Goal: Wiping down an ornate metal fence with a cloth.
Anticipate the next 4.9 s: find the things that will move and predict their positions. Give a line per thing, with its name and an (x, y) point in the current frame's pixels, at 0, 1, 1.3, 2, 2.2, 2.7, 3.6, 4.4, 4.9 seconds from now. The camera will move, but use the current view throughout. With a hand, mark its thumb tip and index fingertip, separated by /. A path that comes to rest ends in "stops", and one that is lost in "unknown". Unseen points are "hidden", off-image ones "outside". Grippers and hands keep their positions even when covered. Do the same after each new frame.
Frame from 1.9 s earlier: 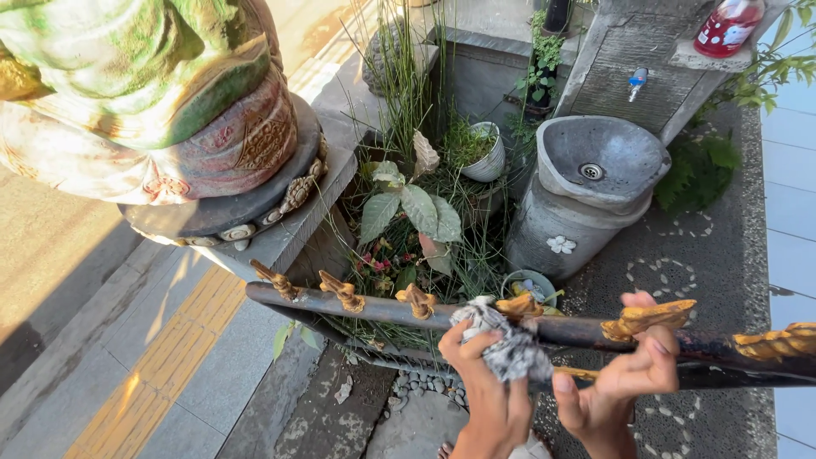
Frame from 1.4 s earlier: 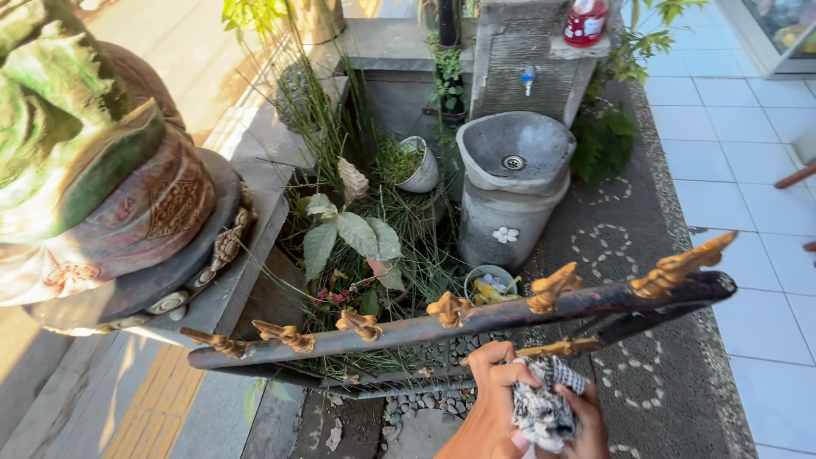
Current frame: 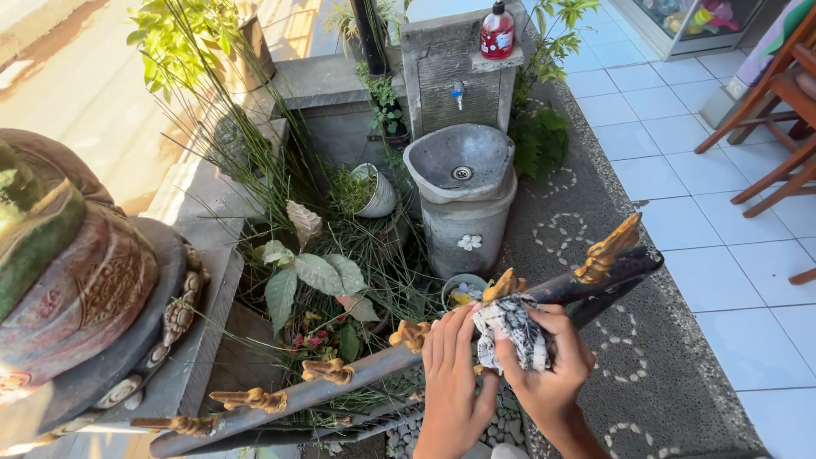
black-and-white checked cloth: (513, 333) (513, 336) (507, 331) (512, 338) (602, 320) (628, 274) (592, 307) (602, 301) (608, 298)
left hand: (492, 374)/(472, 309) (480, 377)/(474, 313) (487, 378)/(472, 316) (485, 385)/(475, 318) (484, 387)/(479, 320) (482, 392)/(474, 327) stops
right hand: (502, 332)/(529, 314) (504, 330)/(534, 311) (491, 331)/(525, 311) (503, 336)/(529, 318) (591, 319)/(619, 309) (623, 275)/(649, 268) (602, 296)/(627, 288) (612, 288)/(635, 284) (609, 285)/(633, 280)

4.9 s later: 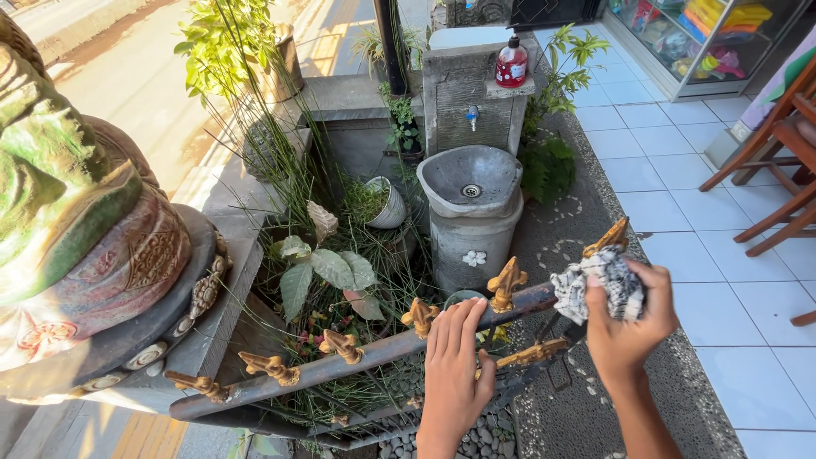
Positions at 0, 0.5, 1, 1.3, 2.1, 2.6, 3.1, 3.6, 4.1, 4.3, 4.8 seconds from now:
black-and-white checked cloth: (599, 284) (622, 273) (619, 268) (532, 332) (557, 319) (538, 331) (570, 322) (650, 299) (593, 328) (649, 303) (597, 321)
left hand: (481, 356)/(479, 300) (485, 357)/(480, 299) (485, 354)/(479, 300) (482, 348)/(473, 303) (480, 343)/(459, 309) (481, 349)/(466, 310) (478, 357)/(470, 318) stops
right hand: (600, 273)/(621, 268) (609, 266)/(636, 265) (612, 265)/(632, 263) (527, 329)/(550, 319) (544, 319)/(560, 303) (552, 320)/(565, 296) (552, 324)/(574, 313) (635, 299)/(650, 285) (612, 312)/(630, 296) (632, 301)/(646, 287) (614, 301)/(632, 291)

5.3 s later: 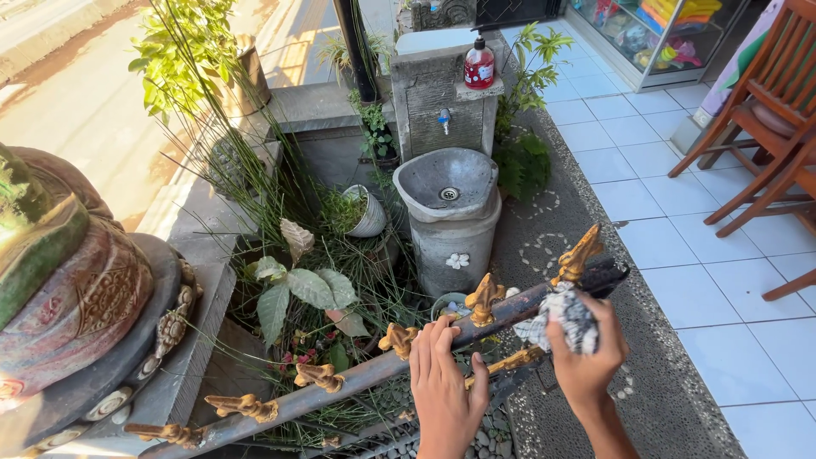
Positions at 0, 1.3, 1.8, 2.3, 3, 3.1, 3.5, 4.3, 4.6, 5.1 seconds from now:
black-and-white checked cloth: (565, 319) (494, 363) (437, 372) (432, 377) (469, 367) (490, 376) (570, 309) (505, 334) (489, 361) (426, 369)
left hand: (473, 355)/(453, 328) (482, 385)/(464, 350) (463, 380)/(432, 364) (453, 373)/(438, 372) (492, 374)/(471, 368) (501, 391)/(480, 378) (473, 381)/(457, 323) (469, 369)/(460, 319) (482, 374)/(459, 328) (440, 366)/(406, 354)
right hand: (549, 316)/(568, 306) (484, 362)/(492, 331) (512, 332)/(500, 304) (489, 317)/(490, 301) (494, 357)/(488, 317) (495, 384)/(490, 327) (551, 318)/(575, 297) (506, 331)/(514, 308) (484, 366)/(489, 334) (499, 326)/(500, 288)

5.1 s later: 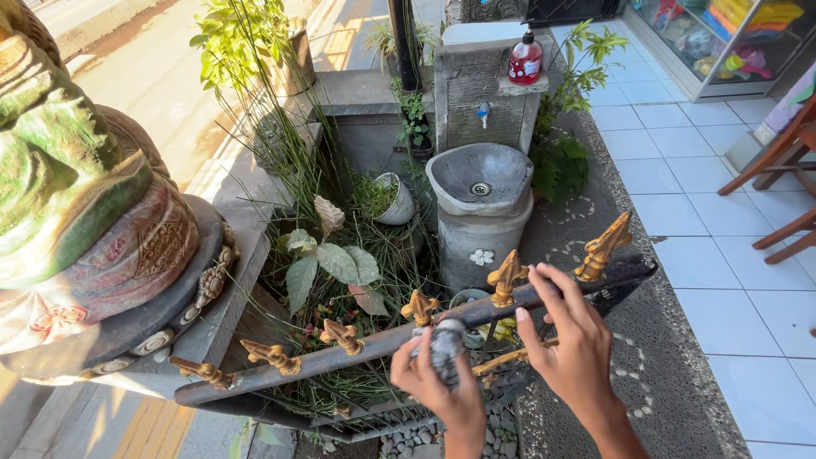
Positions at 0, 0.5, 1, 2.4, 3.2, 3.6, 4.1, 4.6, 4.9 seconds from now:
black-and-white checked cloth: (444, 351) (451, 347) (415, 353) (425, 355) (493, 326) (394, 354) (421, 343) (419, 346) (363, 361)
left hand: (457, 350)/(426, 334) (448, 348)/(433, 337) (417, 356)/(403, 344) (446, 355)/(435, 340) (483, 341)/(471, 321) (399, 355)/(382, 353) (419, 360)/(402, 340) (420, 360)/(402, 345) (375, 366)/(355, 360)
right hand: (521, 316)/(526, 279) (514, 315)/(518, 286) (507, 309)/(519, 289) stops

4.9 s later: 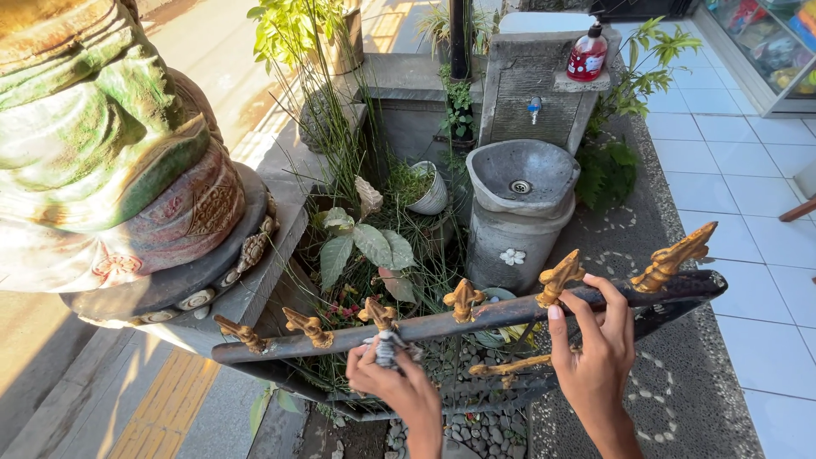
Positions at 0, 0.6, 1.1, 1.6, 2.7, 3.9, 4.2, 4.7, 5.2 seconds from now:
black-and-white checked cloth: (390, 348) (423, 343) (428, 344) (394, 348) (440, 346) (332, 356) (364, 352) (344, 348) (329, 355)
left hand: (401, 354)/(382, 346) (418, 345)/(407, 345) (421, 349)/(410, 346) (396, 347)/(384, 351) (442, 350)/(427, 338) (344, 349)/(330, 352) (367, 345)/(354, 349) (344, 343)/(333, 346) (351, 348)/(327, 347)

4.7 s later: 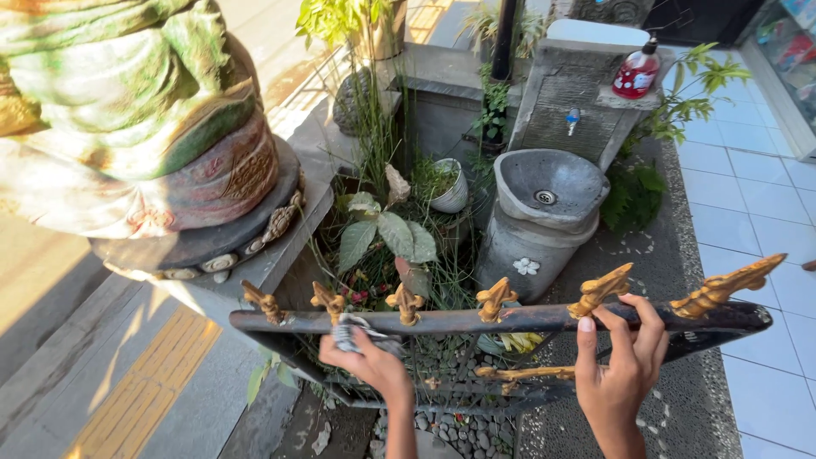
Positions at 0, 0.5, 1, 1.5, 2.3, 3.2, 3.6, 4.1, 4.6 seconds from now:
black-and-white checked cloth: (360, 337) (343, 341) (439, 328) (479, 333) (411, 348) (434, 327) (451, 331) (449, 325) (440, 338)
left hand: (360, 331)/(348, 333) (365, 337)/(342, 333) (454, 328)/(443, 313) (467, 328)/(460, 311) (439, 336)/(431, 316) (451, 329)/(448, 311) (454, 338)/(447, 320) (449, 342)/(439, 313) (442, 362)/(440, 325)

